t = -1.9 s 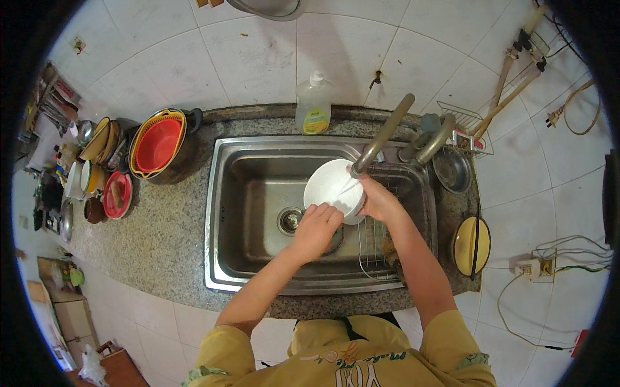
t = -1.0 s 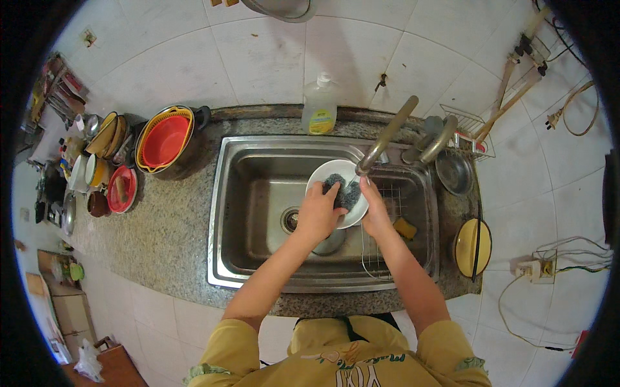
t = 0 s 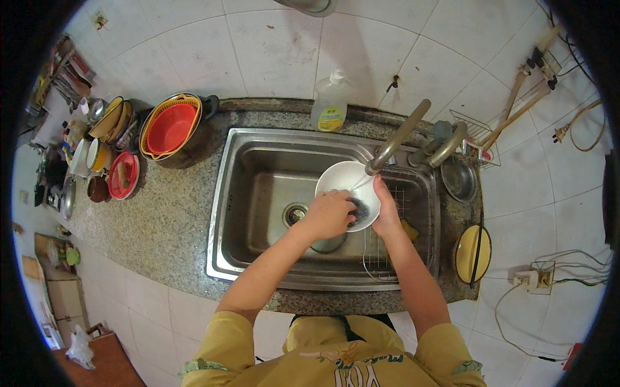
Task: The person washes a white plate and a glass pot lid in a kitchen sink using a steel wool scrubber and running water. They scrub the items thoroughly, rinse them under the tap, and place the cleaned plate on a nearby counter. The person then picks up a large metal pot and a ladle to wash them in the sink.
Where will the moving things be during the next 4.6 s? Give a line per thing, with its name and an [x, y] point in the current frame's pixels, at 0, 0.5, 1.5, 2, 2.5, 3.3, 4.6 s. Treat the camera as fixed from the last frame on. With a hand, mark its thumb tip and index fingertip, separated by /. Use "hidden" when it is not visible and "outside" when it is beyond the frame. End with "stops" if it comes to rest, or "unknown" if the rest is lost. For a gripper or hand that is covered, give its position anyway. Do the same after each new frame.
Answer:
white bowl with blue flower pattern: [348, 195] [346, 196] [335, 190] [344, 198] [340, 201] [339, 210] [352, 188]
steel wool scrubber: [355, 209] [349, 189] [354, 193] [355, 210] [339, 198] [354, 182] [327, 200]
left hand: [349, 223]/[353, 208] [347, 207]/[346, 186] [359, 208]/[358, 186] [349, 226]/[351, 212] [343, 208]/[339, 195] [345, 185]/[356, 172] [332, 200]/[326, 183]
right hand: [379, 177]/[364, 173] [378, 181]/[364, 178] [367, 178]/[358, 174] [372, 178]/[360, 177] [363, 183]/[357, 180] [357, 207]/[351, 187] [359, 193]/[354, 193]

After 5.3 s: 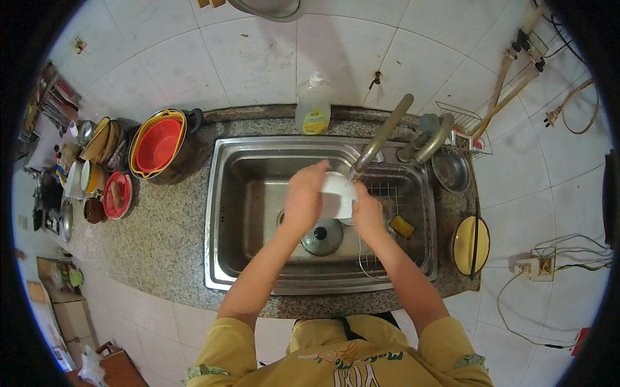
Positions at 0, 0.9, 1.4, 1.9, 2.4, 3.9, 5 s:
white bowl with blue flower pattern: [333, 196] [328, 193] [333, 181] [336, 187] [348, 195] [350, 188] [329, 179]
steel wool scrubber: hidden hidden [339, 224] [324, 225] [354, 232] [382, 238] [382, 238]
left hand: [316, 186]/[326, 164] [307, 198]/[313, 175] [335, 204]/[338, 205] [312, 207]/[306, 182] [350, 219]/[335, 203] [314, 188]/[334, 182] [332, 206]/[331, 197]
right hand: [356, 202]/[355, 183] [343, 211]/[341, 183] [350, 197]/[354, 185] [364, 189]/[355, 187] [379, 177]/[370, 175] [382, 168]/[369, 166] [311, 183]/[323, 161]

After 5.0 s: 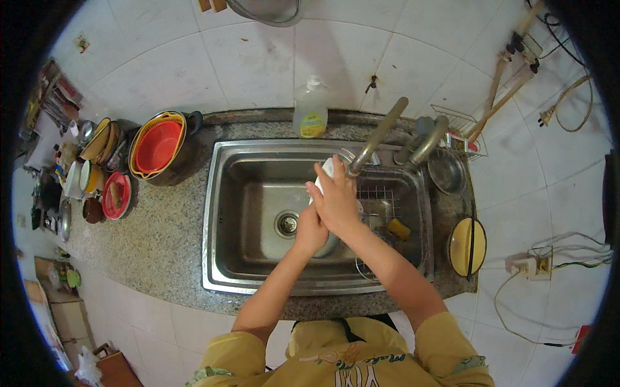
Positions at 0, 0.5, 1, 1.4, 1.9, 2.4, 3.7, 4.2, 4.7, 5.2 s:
white bowl with blue flower pattern: [327, 181] [331, 193] [329, 190] [335, 191] [327, 181] [328, 189] [337, 198] [333, 198] [343, 202] [335, 210]
left hand: [330, 207]/[329, 199] [304, 202]/[315, 190] [320, 201]/[325, 190] [313, 205]/[319, 192] [316, 199]/[319, 185] [310, 202]/[316, 189] [333, 233]/[343, 224] [353, 190]/[349, 192] [347, 213]/[345, 207] [330, 181]/[322, 184]
right hand: [310, 185]/[322, 163] [360, 171]/[347, 173] [335, 173]/[350, 169] [359, 164]/[347, 166] [337, 183]/[359, 169] [350, 176]/[347, 163] [353, 176]/[347, 177] [357, 177]/[351, 175] [367, 181]/[357, 182] [359, 185]/[348, 186]

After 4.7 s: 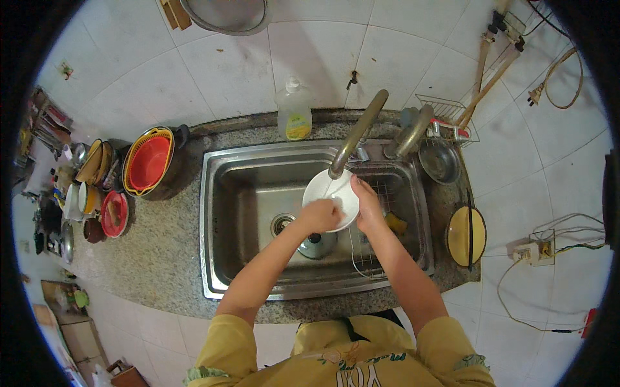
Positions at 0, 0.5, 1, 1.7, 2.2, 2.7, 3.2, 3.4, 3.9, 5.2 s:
white bowl with blue flower pattern: [331, 200] [324, 209] [331, 188] [322, 191] [327, 186] [328, 207] [334, 186] [339, 194] [330, 195] [331, 197]
left hand: [337, 211]/[335, 205] [316, 181]/[309, 185] [333, 218]/[337, 214] [299, 207]/[299, 193] [297, 200]/[299, 176] [329, 192]/[331, 186] [321, 206]/[321, 193] [333, 217]/[318, 182] [327, 220]/[308, 180] [306, 173]/[319, 175]
right hand: [353, 177]/[344, 179] [345, 182]/[335, 184] [349, 195]/[349, 183] [344, 181]/[343, 195] [350, 193]/[350, 173] [349, 206]/[349, 196] [343, 209]/[337, 197] [343, 204]/[339, 197] [355, 182]/[350, 172] [360, 191]/[350, 185]

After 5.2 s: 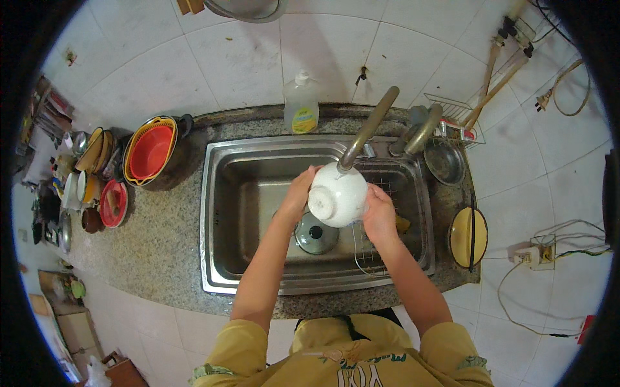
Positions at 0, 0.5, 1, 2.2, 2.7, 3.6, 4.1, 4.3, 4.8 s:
white bowl with blue flower pattern: [337, 193] [333, 187] [331, 189] [332, 206] [341, 186] [324, 206] [324, 188] [320, 199] [325, 201]
left hand: [313, 167]/[325, 171] [313, 198]/[319, 183] [324, 207]/[326, 195] [340, 172]/[340, 159] [334, 209]/[337, 206] [319, 183]/[320, 179] [317, 213]/[312, 185] [299, 205]/[312, 175] [313, 182]/[315, 176]
right hand: [367, 189]/[356, 182] [369, 173]/[361, 167] [363, 161]/[344, 165] [345, 179]/[341, 175] [360, 187]/[361, 177] [345, 195]/[343, 190] [329, 199]/[324, 198] [328, 194]/[329, 185] [346, 199]/[346, 188]

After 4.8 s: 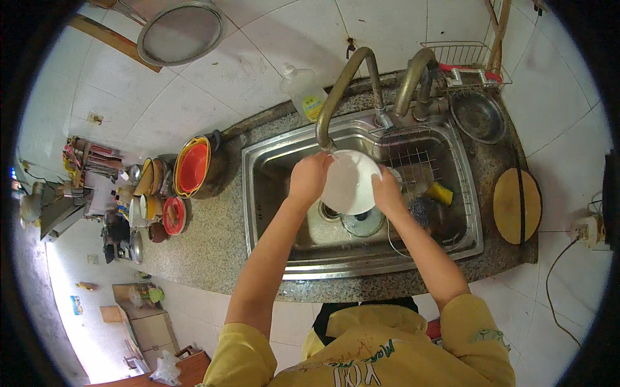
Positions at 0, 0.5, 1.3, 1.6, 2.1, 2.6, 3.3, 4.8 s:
left hand: [330, 165]/[332, 160] [329, 162]/[332, 157] [342, 189]/[330, 159] [333, 156]/[347, 151] [335, 172]/[330, 159] [319, 186]/[320, 169] [350, 169]/[352, 163] [318, 189]/[314, 180]
right hand: [371, 176]/[371, 165] [372, 172]/[372, 161] [345, 164]/[338, 153] [357, 159]/[355, 160] [351, 176]/[341, 174] [350, 180]/[353, 163] [371, 183]/[370, 178] [363, 176]/[368, 177]

